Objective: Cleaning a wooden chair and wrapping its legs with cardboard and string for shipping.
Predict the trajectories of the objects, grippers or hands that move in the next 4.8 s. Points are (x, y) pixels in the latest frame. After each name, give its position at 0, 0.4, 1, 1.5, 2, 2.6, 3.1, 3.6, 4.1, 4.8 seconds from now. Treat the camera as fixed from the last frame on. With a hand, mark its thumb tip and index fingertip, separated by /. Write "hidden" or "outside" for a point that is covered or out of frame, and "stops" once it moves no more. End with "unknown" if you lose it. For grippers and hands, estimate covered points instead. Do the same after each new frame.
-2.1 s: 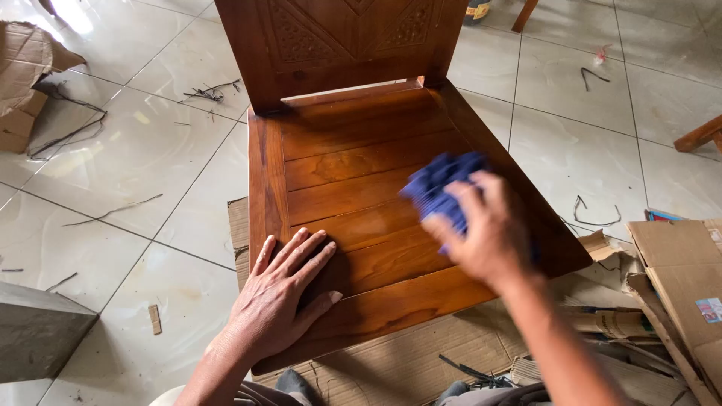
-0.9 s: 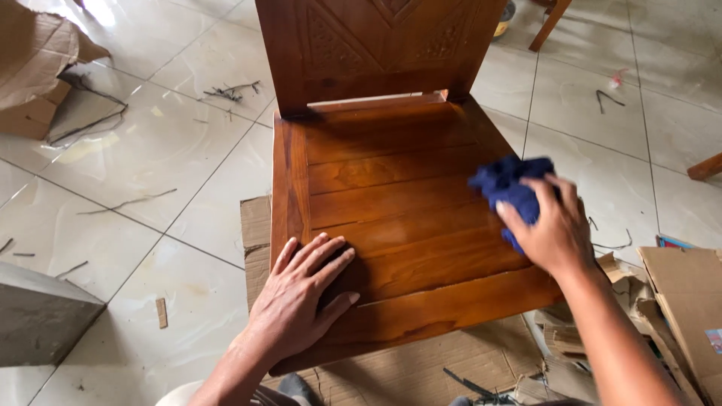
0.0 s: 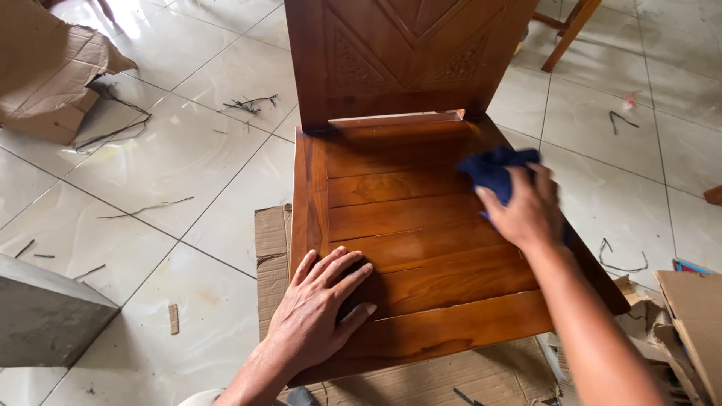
blue cloth: (499, 175) (330, 213) (513, 167) (329, 185) (470, 137) (357, 132) (318, 149) (476, 163) (534, 209) (417, 205)
left hand: (370, 309)/(368, 267) (353, 295)/(357, 283) (358, 292)/(358, 272) (354, 293)/(356, 270) (360, 290)/(360, 269) (353, 277)/(344, 238) (353, 281)/(344, 239) (362, 280)/(351, 235) (371, 227)/(366, 186) (370, 223)/(363, 185)
right hand: (482, 191)/(507, 171) (326, 242)/(331, 205) (500, 178)/(527, 157) (321, 211)/(329, 176) (460, 152)/(482, 130) (351, 141)/(365, 123) (318, 172)/(321, 144) (472, 182)/(488, 159) (534, 232)/(546, 204) (422, 238)/(422, 204)

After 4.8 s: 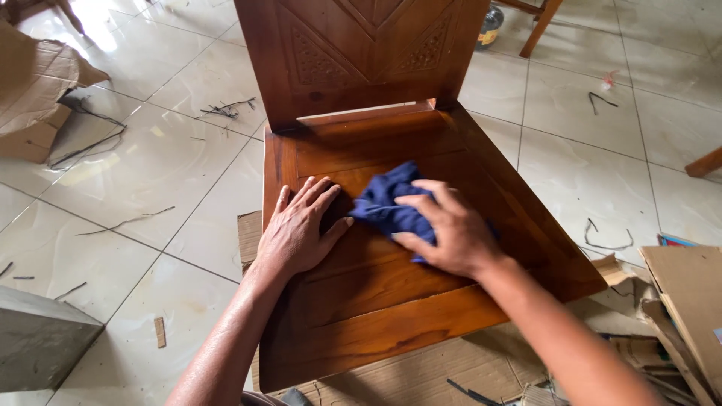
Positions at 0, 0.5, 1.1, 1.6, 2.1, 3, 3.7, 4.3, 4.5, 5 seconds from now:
blue cloth: (395, 203) (453, 224) (464, 221) (460, 215) (459, 201) (423, 100) (413, 3) (352, 65) (315, 2) (311, 42)
left hand: (348, 224)/(340, 186) (350, 225)/(339, 189) (349, 224)/(339, 189) (351, 220)/(343, 188) (347, 226)/(339, 190) (346, 169)/(343, 152) (346, 164)/(339, 148) (348, 164)/(335, 144) stops
right hand: (402, 236)/(400, 201) (448, 254)/(458, 221) (451, 248)/(467, 211) (452, 239)/(466, 203) (457, 226)/(466, 192) (414, 90)/(426, 67) (411, 32)/outside (341, 81)/(324, 69) (300, 37)/(301, 1) (290, 62)/(270, 45)

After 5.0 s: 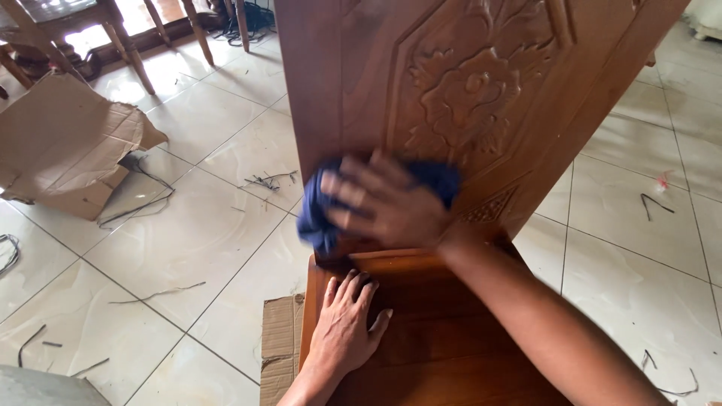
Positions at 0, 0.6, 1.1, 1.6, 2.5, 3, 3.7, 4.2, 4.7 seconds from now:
blue cloth: (367, 197) (485, 151) (488, 189) (471, 175) outside outside outside (320, 86) (363, 271)
left hand: (387, 311)/(372, 284) (387, 313)/(373, 283) (386, 312)/(371, 283) (385, 313)/(372, 284) (390, 315)/(375, 284) (389, 316)/(374, 284) (391, 313)/(375, 283) (389, 313)/(375, 284) (392, 325)/(380, 333)
right hand: (341, 213)/(324, 201) (475, 177)/(488, 149) (485, 209)/(492, 188) (461, 191)/(464, 168) outside unknown

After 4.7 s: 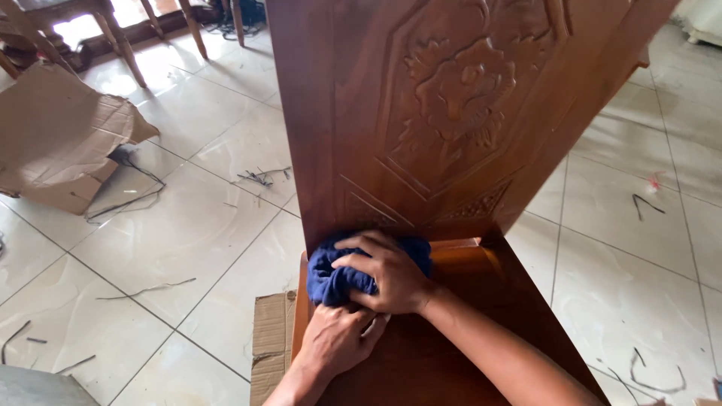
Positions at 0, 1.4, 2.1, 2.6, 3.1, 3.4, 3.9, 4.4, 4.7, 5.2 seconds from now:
blue cloth: (350, 265) (430, 351) outside outside outside outside outside outside outside outside
left hand: (379, 318)/(367, 326) (360, 302)/(358, 295) (364, 315)/(363, 307) outside outside outside outside outside outside outside
right hand: (351, 291)/(335, 268) (422, 371)/(419, 334) outside outside outside outside outside outside outside outside

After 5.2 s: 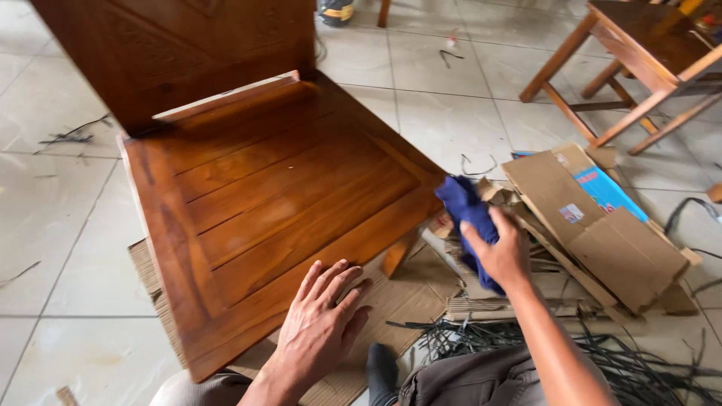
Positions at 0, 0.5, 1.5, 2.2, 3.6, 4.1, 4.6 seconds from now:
blue cloth: (470, 226) (453, 276) (407, 206) stops
carved wooden chair: (271, 164) (271, 164) (271, 164) (261, 161) (265, 130) stops
small cardboard strip with printed side: (447, 220) (447, 220) (447, 220) (447, 220) (447, 220) (447, 220) (466, 185)
left hand: (367, 313)/(369, 285) (399, 323)/(398, 307) (236, 312)/(220, 290) (177, 300)/(180, 284) (312, 342)/(315, 341) unknown
right hand: (463, 229)/(476, 225) (449, 255)/(453, 251) (405, 245)/(424, 222) (406, 232)/(409, 219) (430, 258)/(432, 259) (431, 217)/(435, 206) (439, 228)/(442, 225)

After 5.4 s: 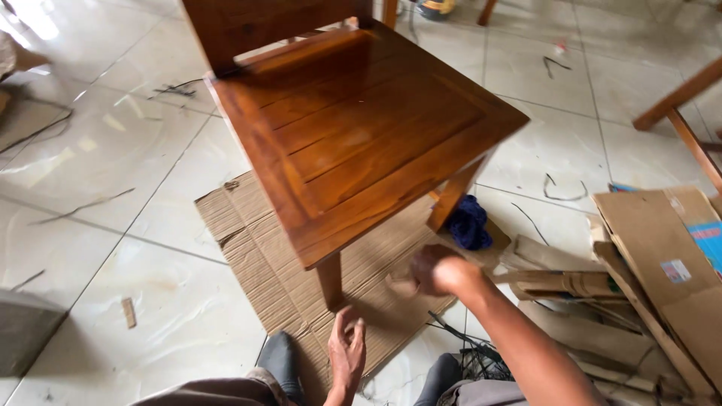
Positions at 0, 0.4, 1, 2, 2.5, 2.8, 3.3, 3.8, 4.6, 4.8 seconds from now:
small cardboard strip with printed side: (406, 280) (335, 316) (321, 282) (325, 295) (325, 275) stops
black piece of string: hidden hidden hidden hidden hidden hidden (449, 318) (462, 321) (390, 291) (373, 300)
left hand: (358, 323)/(354, 308) (338, 310)/(315, 282) (320, 276)/(299, 253) (314, 286)/(296, 262) (321, 284)/(296, 266) (324, 287)/(293, 269) (337, 325)/(339, 329) (395, 325)/(396, 323) (389, 297)/(397, 293) (365, 297)/(372, 292)
right hand: (426, 281)/(424, 284) (364, 297)/(358, 291) (334, 279)/(341, 259) (330, 293)/(340, 281) (370, 285)/(379, 269) (456, 271)/(461, 271) (476, 329)/(477, 334) (474, 318)/(474, 320) (402, 283)/(401, 295) (395, 295)/(398, 304)

